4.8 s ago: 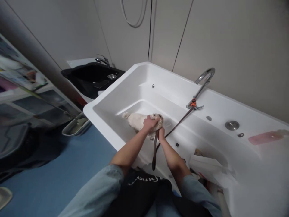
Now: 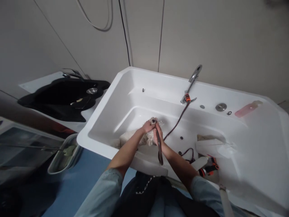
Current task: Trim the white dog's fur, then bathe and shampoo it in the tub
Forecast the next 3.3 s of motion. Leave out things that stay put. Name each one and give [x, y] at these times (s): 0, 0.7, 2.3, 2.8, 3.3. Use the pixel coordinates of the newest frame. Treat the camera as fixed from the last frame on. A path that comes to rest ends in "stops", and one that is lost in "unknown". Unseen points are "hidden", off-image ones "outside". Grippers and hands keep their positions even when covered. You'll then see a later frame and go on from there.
brown leash: [158, 139] [162, 136] [164, 135] [165, 135] [161, 139]

